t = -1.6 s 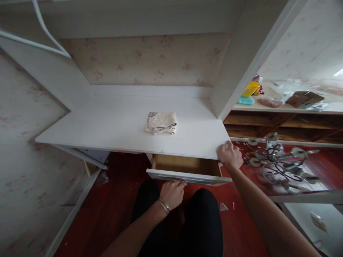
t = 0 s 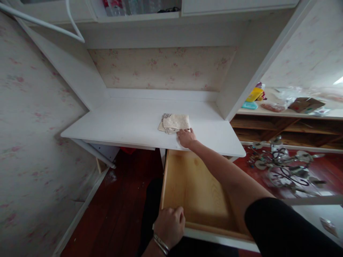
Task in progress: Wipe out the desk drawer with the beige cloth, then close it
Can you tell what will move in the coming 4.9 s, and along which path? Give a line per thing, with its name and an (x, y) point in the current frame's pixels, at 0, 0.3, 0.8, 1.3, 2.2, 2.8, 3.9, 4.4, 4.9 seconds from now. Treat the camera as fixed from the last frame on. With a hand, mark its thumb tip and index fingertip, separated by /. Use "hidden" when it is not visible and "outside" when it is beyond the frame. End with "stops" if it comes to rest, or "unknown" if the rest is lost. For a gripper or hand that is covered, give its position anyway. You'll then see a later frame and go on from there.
beige patterned cloth: (175, 123) (180, 137) (180, 142) (182, 166) (208, 193) (184, 194) (208, 190) (185, 192) (184, 166)
left hand: (181, 214)/(182, 217) (182, 215)/(183, 218) (180, 215)/(184, 217) (181, 217)/(186, 213) (183, 215)/(187, 216) (178, 214)/(183, 215) (178, 211)/(181, 211) stops
right hand: (179, 137)/(178, 136) (184, 150)/(184, 143) (181, 149)/(176, 142) (179, 176)/(174, 166) (210, 205)/(204, 196) (178, 206)/(173, 195) (210, 201)/(201, 190) (179, 205)/(175, 191) (180, 173)/(175, 164)

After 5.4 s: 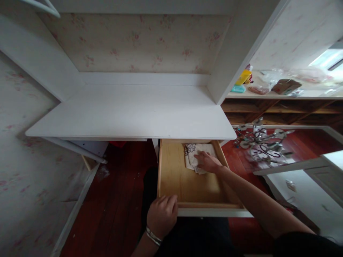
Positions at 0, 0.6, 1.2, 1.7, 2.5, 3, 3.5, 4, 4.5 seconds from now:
beige patterned cloth: (199, 156) (195, 180) (175, 153) (178, 154) (184, 153) (206, 155) (209, 191) (173, 186) (168, 154)
left hand: (174, 201)/(177, 199) (174, 202)/(177, 199) (173, 202)/(176, 197) (172, 202)/(175, 195) (173, 201)/(176, 195) (173, 202)/(176, 198) (174, 204)/(178, 201) (176, 209)/(180, 204) (174, 208)/(179, 203)
right hand: (200, 166)/(195, 156) (194, 197)/(185, 182) (171, 163)/(168, 152) (180, 160)/(171, 155) (183, 156)/(181, 159) (209, 160)/(201, 158) (219, 197)/(208, 191) (171, 184)/(170, 185) (164, 150)/(164, 148)

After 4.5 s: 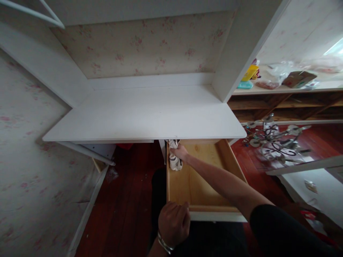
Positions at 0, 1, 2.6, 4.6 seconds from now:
beige patterned cloth: (175, 155) (200, 151) (175, 166) (222, 189)
right hand: (171, 151)/(171, 148) (203, 154)/(198, 153) (170, 160)/(170, 157) (232, 194)/(219, 189)

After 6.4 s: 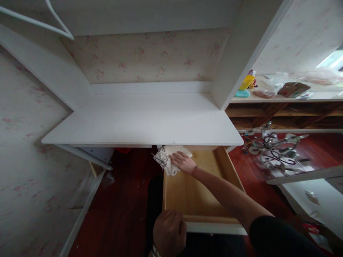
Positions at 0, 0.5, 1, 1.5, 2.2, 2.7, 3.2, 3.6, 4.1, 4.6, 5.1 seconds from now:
beige patterned cloth: (171, 158) (212, 157) (221, 204) (179, 200) (163, 196) (165, 157) (164, 208) (186, 213) (242, 212) (244, 197) (223, 158)
left hand: (179, 220)/(182, 225) (180, 219)/(183, 223) (180, 222)/(185, 221) (175, 219)/(181, 215) (157, 232)/(160, 227) (157, 223)/(162, 225) (153, 216)/(157, 217) (155, 197)/(158, 200) (185, 208)/(187, 211) (187, 211)/(187, 216) (187, 212)/(187, 216)
right hand: (176, 164)/(171, 164) (210, 162)/(208, 163) (224, 212)/(216, 206) (176, 198)/(175, 197) (162, 215)/(152, 201) (164, 163)/(157, 156) (165, 216)/(164, 210) (197, 223)/(195, 219) (250, 211)/(255, 215) (250, 209)/(230, 195) (220, 163)/(214, 159)

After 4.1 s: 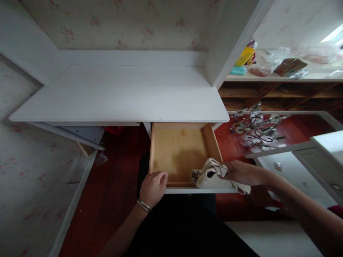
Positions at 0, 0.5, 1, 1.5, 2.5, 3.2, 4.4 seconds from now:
beige patterned cloth: (215, 176) (221, 165) (208, 134) (211, 143) (187, 175) (179, 182) (232, 161)
wooden desk drawer with white front: (184, 156) (184, 156) (184, 156) (184, 156) (184, 156) (184, 156) (186, 131)
left hand: (167, 175)/(169, 178) (168, 177)/(168, 182) (168, 178)/(168, 182) (168, 177)/(169, 180) (148, 192)/(148, 185) (158, 184)/(159, 175) (162, 133)/(165, 120)
right hand: (222, 175)/(225, 177) (223, 174)/(209, 164) (204, 138)/(200, 135) (212, 151)/(208, 147) (187, 187)/(179, 181) (176, 195)/(165, 186) (236, 161)/(233, 156)

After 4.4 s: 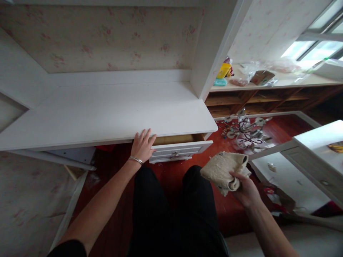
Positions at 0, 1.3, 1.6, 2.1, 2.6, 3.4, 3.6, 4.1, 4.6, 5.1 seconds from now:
beige patterned cloth: (226, 171) hidden (188, 138) (151, 146) (176, 147) (176, 140) (148, 145) (168, 147) (193, 140) (156, 143)
left hand: (155, 149)/(157, 136) (144, 123)/(142, 120) stops

